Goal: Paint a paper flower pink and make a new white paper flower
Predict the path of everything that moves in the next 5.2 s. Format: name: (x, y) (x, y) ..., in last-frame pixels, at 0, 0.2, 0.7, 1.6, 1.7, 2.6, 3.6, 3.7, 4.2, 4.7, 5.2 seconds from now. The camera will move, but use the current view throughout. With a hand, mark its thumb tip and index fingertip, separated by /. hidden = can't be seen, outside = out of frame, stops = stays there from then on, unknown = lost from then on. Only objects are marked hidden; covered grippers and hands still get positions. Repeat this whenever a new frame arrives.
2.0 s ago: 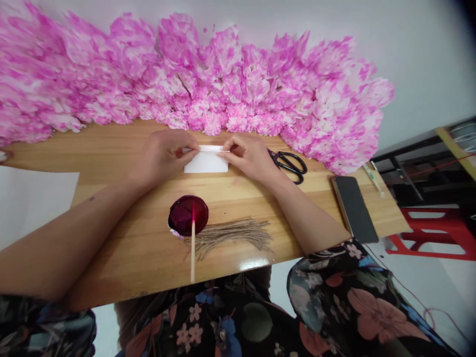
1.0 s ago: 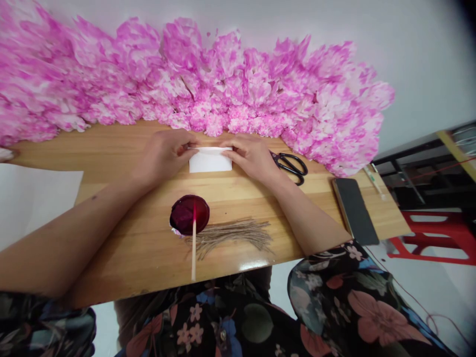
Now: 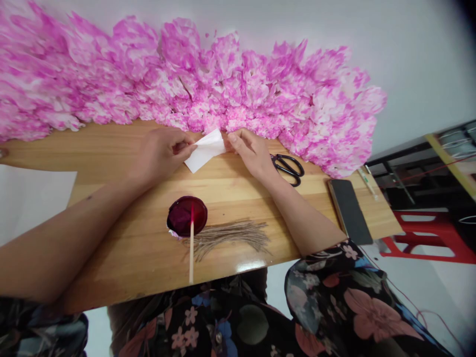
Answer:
small white tissue paper: (205, 150) (206, 151) (208, 153) (207, 156) (207, 156) (208, 161) (206, 160) (207, 159) (208, 152) (207, 146) (211, 145)
left hand: (193, 146)/(191, 152) (195, 148)/(193, 153) (197, 149)/(195, 153) (200, 150)/(198, 155) (199, 151)/(197, 156) (196, 152)/(194, 155) (191, 153)/(187, 161) (191, 152)/(185, 160) (192, 152)/(194, 149) (191, 143)/(194, 141) (195, 151)/(200, 146)
right hand: (225, 135)/(228, 148) (216, 146)/(226, 150) (219, 149)/(218, 148) (220, 147)/(227, 151) (222, 145)/(224, 144) (218, 152)/(213, 155) (218, 156)/(216, 159) (218, 155)/(215, 157) (225, 150)/(218, 144) (225, 148)/(220, 148) (220, 139)/(231, 147)

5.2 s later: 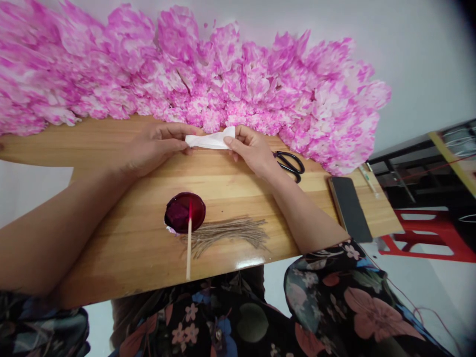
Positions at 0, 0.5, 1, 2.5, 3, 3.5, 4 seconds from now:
small white tissue paper: (210, 141) (208, 138) (207, 140) (206, 155) (207, 154) (208, 156) (206, 159)
left hand: (194, 146)/(199, 142) (200, 139)/(187, 142) (187, 141)/(189, 137) (198, 155)/(197, 156) (196, 156)/(197, 155) (202, 155)/(199, 158) (201, 153)/(200, 158)
right hand: (219, 135)/(230, 143) (216, 137)/(230, 144) (221, 137)/(222, 139) (216, 156)/(216, 156) (210, 161)/(212, 147) (212, 155)/(211, 157) (212, 157)/(211, 158)

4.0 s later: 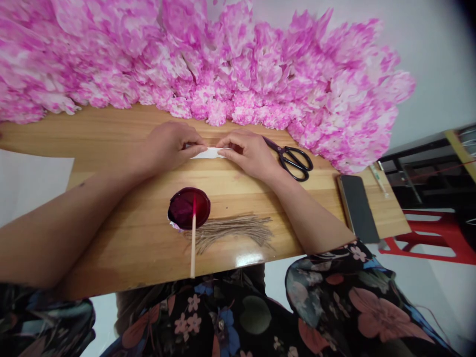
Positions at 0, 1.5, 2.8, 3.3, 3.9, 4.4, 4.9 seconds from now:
small white tissue paper: (211, 153) (210, 148) (211, 146) (213, 138) (214, 126) (216, 133) (211, 140)
right hand: (217, 152)/(216, 152) (221, 148)/(219, 151) (220, 142)/(220, 143) (229, 127)/(225, 132) (226, 129)/(222, 126) (227, 128)/(230, 143) (221, 140)/(218, 141)

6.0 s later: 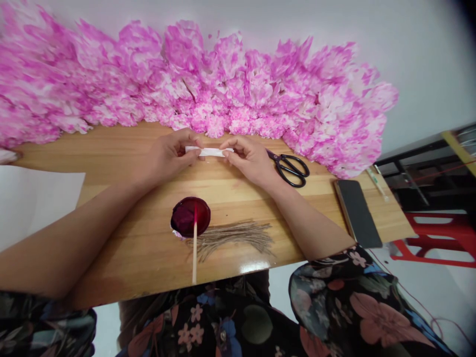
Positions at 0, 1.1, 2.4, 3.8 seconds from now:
left hand: (206, 154)/(200, 151) (197, 153)/(199, 148) stops
right hand: (221, 152)/(218, 152) (223, 154)/(216, 144) (236, 131)/(225, 139) (226, 145)/(224, 146)

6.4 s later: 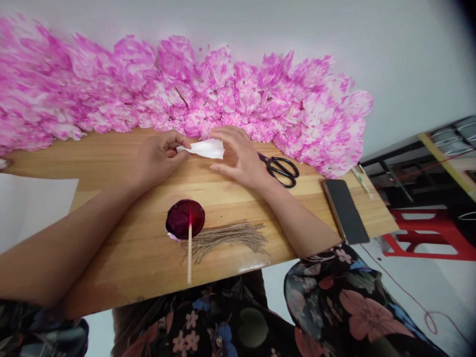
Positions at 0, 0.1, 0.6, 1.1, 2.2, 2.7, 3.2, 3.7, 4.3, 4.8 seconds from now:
small white tissue paper: (205, 149) (206, 151) (208, 155) (210, 161) (206, 166) (210, 162) (209, 163) (206, 164) (201, 162) (202, 163)
right hand: (208, 169)/(205, 140) (208, 168)/(205, 142) (210, 161)/(207, 148) (208, 166)/(202, 155) (206, 154)/(209, 153) (208, 151)/(210, 150) (208, 154)/(208, 153) (209, 155)/(209, 153) (212, 166)/(206, 163) (209, 158)/(207, 162)

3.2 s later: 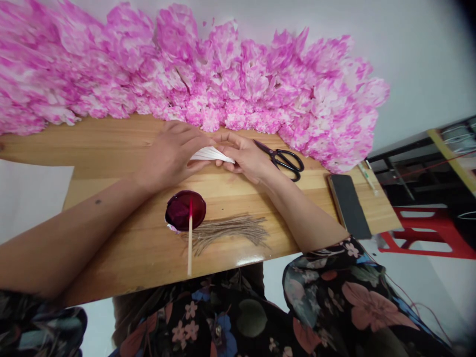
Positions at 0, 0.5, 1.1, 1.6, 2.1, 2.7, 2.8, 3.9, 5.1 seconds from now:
left hand: (212, 159)/(217, 147) (203, 155)/(202, 154) (200, 155)/(202, 148) (199, 156)/(205, 150) (200, 155)/(203, 150) (200, 155)/(205, 148) (200, 155)/(205, 148) (200, 156)/(204, 148) (196, 137)/(199, 139)
right hand: (210, 143)/(210, 142) (211, 144)/(211, 143) (214, 157)/(208, 153) (211, 148)/(209, 153) (214, 149)/(210, 151) (215, 151)/(209, 148) (215, 152)/(209, 148) (212, 157)/(206, 152) (211, 157)/(207, 154)

